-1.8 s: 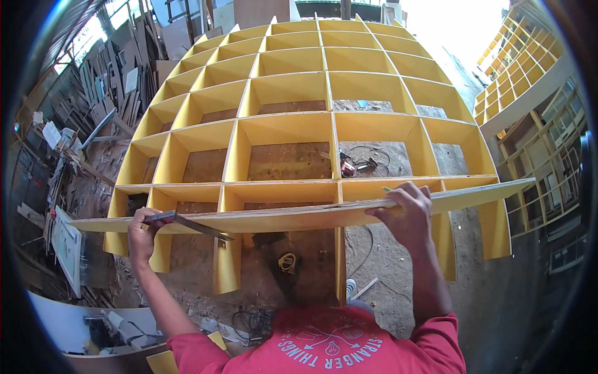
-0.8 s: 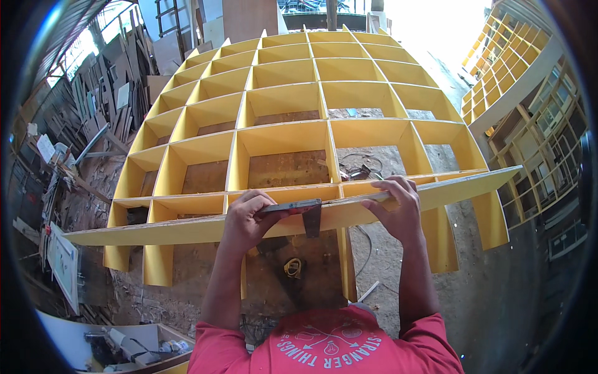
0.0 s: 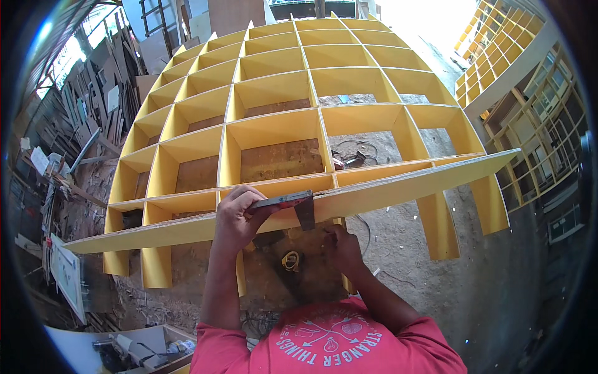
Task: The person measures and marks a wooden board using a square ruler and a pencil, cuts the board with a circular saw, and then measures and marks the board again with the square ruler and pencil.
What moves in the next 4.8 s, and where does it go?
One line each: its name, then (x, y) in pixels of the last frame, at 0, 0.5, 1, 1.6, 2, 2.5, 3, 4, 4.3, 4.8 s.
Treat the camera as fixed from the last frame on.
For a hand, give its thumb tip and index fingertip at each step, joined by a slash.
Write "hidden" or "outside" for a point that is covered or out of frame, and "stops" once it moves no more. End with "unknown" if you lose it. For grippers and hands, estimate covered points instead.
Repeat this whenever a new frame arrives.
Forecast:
green pencil: hidden hidden (321, 212) (335, 214) (324, 210) (321, 208) (320, 206) (319, 226) (321, 215) (326, 185)
right hand: (325, 235)/(328, 230) (323, 230)/(323, 228) (324, 218)/(320, 220) (339, 221)/(336, 218) (327, 217)/(325, 215) (326, 215)/(323, 214) (323, 215)/(321, 214) (320, 231)/(321, 233) (321, 228)/(322, 230) (331, 193)/(324, 193)

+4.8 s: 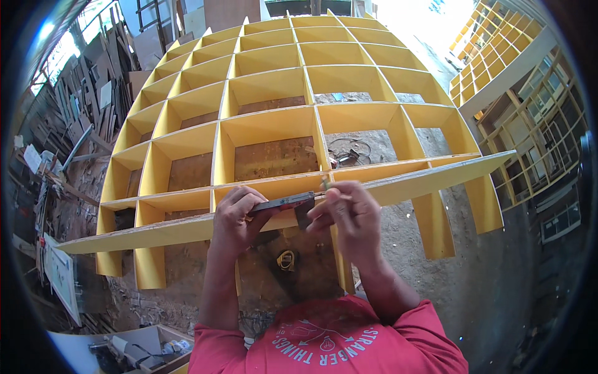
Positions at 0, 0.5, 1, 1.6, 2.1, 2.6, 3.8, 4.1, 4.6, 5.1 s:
long tapered yellow board: (318, 205) (324, 205) (325, 205) (326, 205) (323, 206) (323, 205) (332, 205) (343, 202) (395, 196) (411, 188)
metal square ruler with red handle: (305, 205) (310, 204) (311, 203) (311, 203) (313, 205) (312, 205) (310, 203) (307, 203) (296, 213) (451, 195)
green pencil: (326, 185) (373, 174) (373, 175) (372, 175) hidden hidden (445, 197) (479, 203) (482, 150) (479, 150)
left hand: (277, 210)/(266, 206) (283, 211)/(271, 207) (285, 211)/(272, 203) (285, 211)/(272, 204) (286, 211)/(273, 205) (286, 211)/(272, 205) (284, 211)/(271, 206) (280, 209)/(266, 204) (272, 219)/(263, 220) (443, 196)/(435, 189)
right hand: (331, 194)/(324, 193) (378, 180)/(373, 179) (378, 180)/(371, 180) (376, 180)/(370, 182) (344, 229)/(339, 227) (324, 227)/(325, 228) (446, 202)/(442, 197) (479, 206)/(479, 201) (479, 159)/(478, 149) (473, 155)/(476, 143)

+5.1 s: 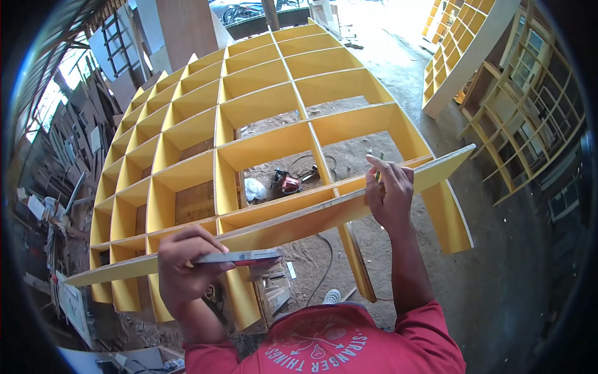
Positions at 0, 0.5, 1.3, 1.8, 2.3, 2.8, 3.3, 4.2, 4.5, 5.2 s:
long tapered yellow board: (245, 242) (278, 234) (278, 236) (283, 235) (281, 236) (282, 235) (284, 236) stops
metal square ruler with red handle: (265, 259) (315, 214) (313, 215) (315, 215) (314, 215) (314, 211) (317, 213) stops
green pencil: (378, 166) (377, 169) (400, 178) (331, 236) (326, 232) (327, 214) (362, 179) (364, 178) (375, 204) (333, 233)
left hand: (235, 265)/(222, 256) (284, 223)/(276, 220) (281, 224)/(272, 222) (285, 224)/(273, 221) (284, 225)/(271, 221) (284, 222)/(272, 220) (287, 223)/(276, 218) stops
right hand: (370, 176)/(371, 158) (368, 177)/(369, 158) (388, 194)/(388, 177) (333, 242)/(335, 238) (328, 238)/(330, 234) (330, 224)/(333, 216) (368, 192)/(364, 187) (369, 191)/(366, 186) (375, 218)/(375, 212) (330, 235)/(332, 231)

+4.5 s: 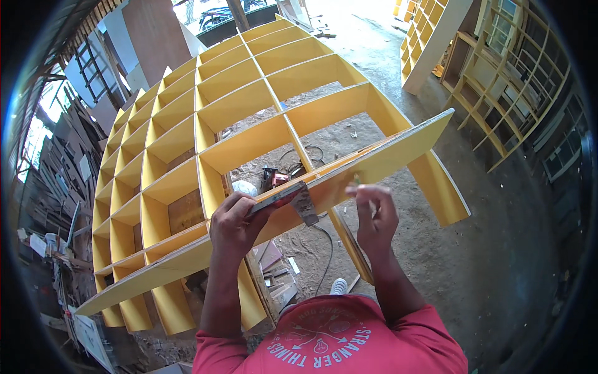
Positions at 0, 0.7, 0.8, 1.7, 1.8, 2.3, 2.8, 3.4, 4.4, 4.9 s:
long tapered yellow board: (269, 224) (271, 225) (271, 224) (254, 229) (245, 225) (216, 235) (243, 261) (229, 265) (235, 243) (235, 243)
metal square ruler with red handle: (301, 196) (301, 197) (301, 196) (281, 219) (275, 231) (189, 315) (168, 292) (172, 274) (170, 267) (170, 267)
green pencil: (356, 181) (323, 219) (321, 215) (337, 161) (339, 155) (337, 177) (335, 192) (324, 227) (211, 276) (211, 276)
left hand: (271, 210)/(258, 208) (272, 210)/(259, 209) (273, 210)/(260, 209) (260, 217)/(248, 218) (250, 230)/(238, 233) (164, 324)/(171, 327) (139, 309)/(142, 302) (163, 302)/(169, 300) (219, 323)/(213, 327) (262, 311)/(234, 296)
right hand: (359, 196)/(358, 190) (320, 221)/(322, 217) (321, 220)/(322, 215) (334, 165)/(336, 151) (332, 160)/(334, 145) (312, 141)/(318, 138) (339, 205)/(340, 195) (326, 235)/(324, 223) (231, 294)/(226, 280) (319, 299)/(319, 290)

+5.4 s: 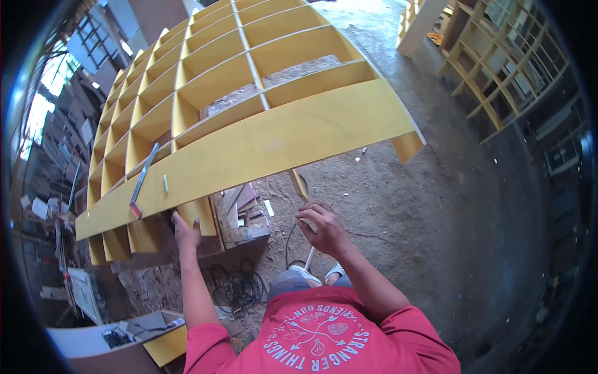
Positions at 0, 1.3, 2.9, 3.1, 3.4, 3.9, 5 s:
red circular saw: (257, 123) (257, 123) (257, 123) (257, 123) (257, 123) (256, 121) (280, 178)
left hand: (196, 220)/(175, 211) (265, 274)/(254, 272) unknown
right hand: (298, 223)/(299, 217) (343, 261)/(344, 259) (285, 177)/(289, 174) (289, 169)/(292, 166) (271, 152)/(273, 148) (256, 124)/(258, 126) (286, 186)/(287, 182)

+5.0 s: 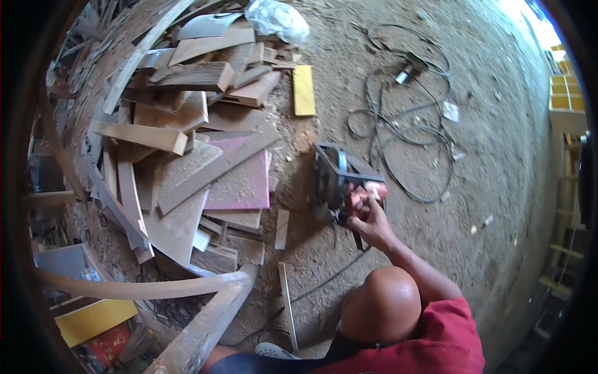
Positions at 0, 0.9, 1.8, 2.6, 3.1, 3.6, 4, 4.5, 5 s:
right hand: (350, 218)/(357, 206) (324, 214)/(321, 207) outside unknown

